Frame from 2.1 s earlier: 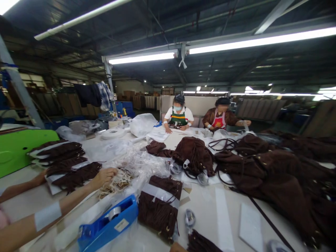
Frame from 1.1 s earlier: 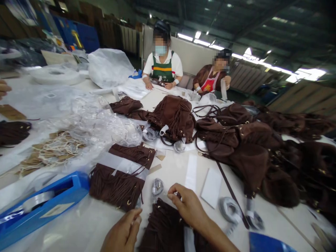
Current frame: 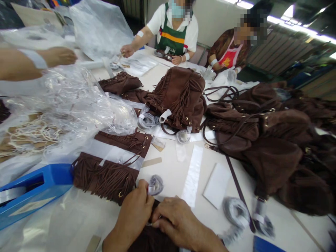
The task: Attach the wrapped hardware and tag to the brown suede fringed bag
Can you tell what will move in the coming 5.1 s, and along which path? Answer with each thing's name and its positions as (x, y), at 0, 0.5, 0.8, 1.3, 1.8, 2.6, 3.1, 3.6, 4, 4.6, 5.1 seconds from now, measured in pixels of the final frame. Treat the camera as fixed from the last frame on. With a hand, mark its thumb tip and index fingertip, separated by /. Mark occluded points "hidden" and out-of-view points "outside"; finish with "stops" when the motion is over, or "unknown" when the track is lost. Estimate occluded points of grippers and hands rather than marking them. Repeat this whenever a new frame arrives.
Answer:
brown suede fringed bag: (156, 239) (177, 243) (179, 239) (185, 233) (187, 222) (184, 226) (166, 223) (155, 224) (176, 228) (182, 228) (188, 226)
small plastic-wrapped coiled strap: (155, 185) (147, 187) (145, 191) (142, 189) (142, 189) (145, 189) (147, 196) (147, 192) (141, 191) (146, 192) (135, 193)
left hand: (147, 192)/(149, 190) (149, 203)/(145, 178) (147, 195)/(143, 187) (148, 196)/(144, 192) (151, 197)/(143, 191) (148, 204)/(137, 176) (144, 207)/(146, 197) (144, 208)/(144, 198) (148, 200)/(143, 198) (150, 205)/(139, 190) (146, 202)/(135, 192)
right hand: (157, 225)/(155, 224) (159, 224)/(158, 223) (163, 222)/(161, 223) (157, 203)/(154, 204) (162, 204)/(156, 203) (156, 205)/(154, 205) (155, 207)/(154, 211) (155, 206)/(151, 212) (157, 206)/(155, 210) (158, 205)/(156, 208) (159, 203)/(157, 205)

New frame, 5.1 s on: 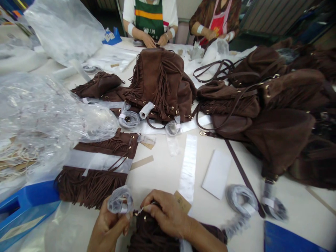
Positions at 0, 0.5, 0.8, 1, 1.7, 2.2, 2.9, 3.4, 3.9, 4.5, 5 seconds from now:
brown suede fringed bag: (165, 239) (164, 237) (163, 235) (161, 235) (157, 234) (157, 237) (154, 239) (150, 244) outside outside outside
small plastic-wrapped coiled strap: (121, 201) (114, 216) (113, 221) (112, 224) (113, 225) (113, 223) (114, 221) (116, 215) (131, 194) stops
brown paper tag with white string: (182, 202) (182, 201) (181, 201) (181, 200) hidden hidden hidden (178, 205) (176, 209) (177, 208) (163, 209)
left hand: (133, 209)/(125, 198) (131, 216)/(127, 211) (130, 220)/(122, 218) (129, 220)/(121, 220) (128, 221)/(121, 223) (128, 220)/(121, 221) (129, 219)/(123, 219) (130, 213)/(128, 213) (119, 219)/(111, 202) (131, 219)/(134, 226) (105, 233)/(115, 229)
right hand: (149, 207)/(146, 210) (146, 212)/(145, 214) (147, 209)/(144, 209) (146, 211)/(142, 214) (142, 213)/(135, 219) (141, 214)/(136, 217) (144, 210)/(137, 211) (143, 217)/(139, 220) (141, 217)/(139, 219) (140, 216)/(138, 215) (129, 225)/(124, 223)

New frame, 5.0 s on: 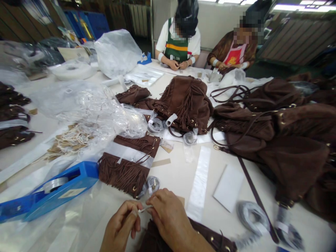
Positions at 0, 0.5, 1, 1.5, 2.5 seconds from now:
brown paper tag with white string: (180, 202) (176, 198) (169, 194) (163, 191) (157, 192)
left hand: (136, 207)/(140, 210) (143, 206)/(145, 204) (144, 208)/(143, 216) (142, 217)/(143, 219) (155, 217)/(148, 189)
right hand: (152, 209)/(147, 207) (151, 210)/(148, 213) (156, 205)/(152, 206) (175, 202)/(168, 193) (161, 192)/(161, 185)

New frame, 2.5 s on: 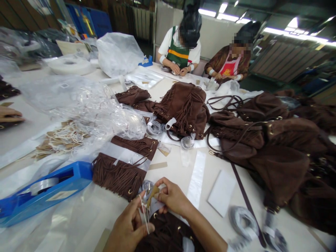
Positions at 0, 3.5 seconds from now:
brown suede fringed bag: (171, 235) outside
left hand: (150, 222)/(144, 193) outside
right hand: (157, 196)/(158, 188) outside

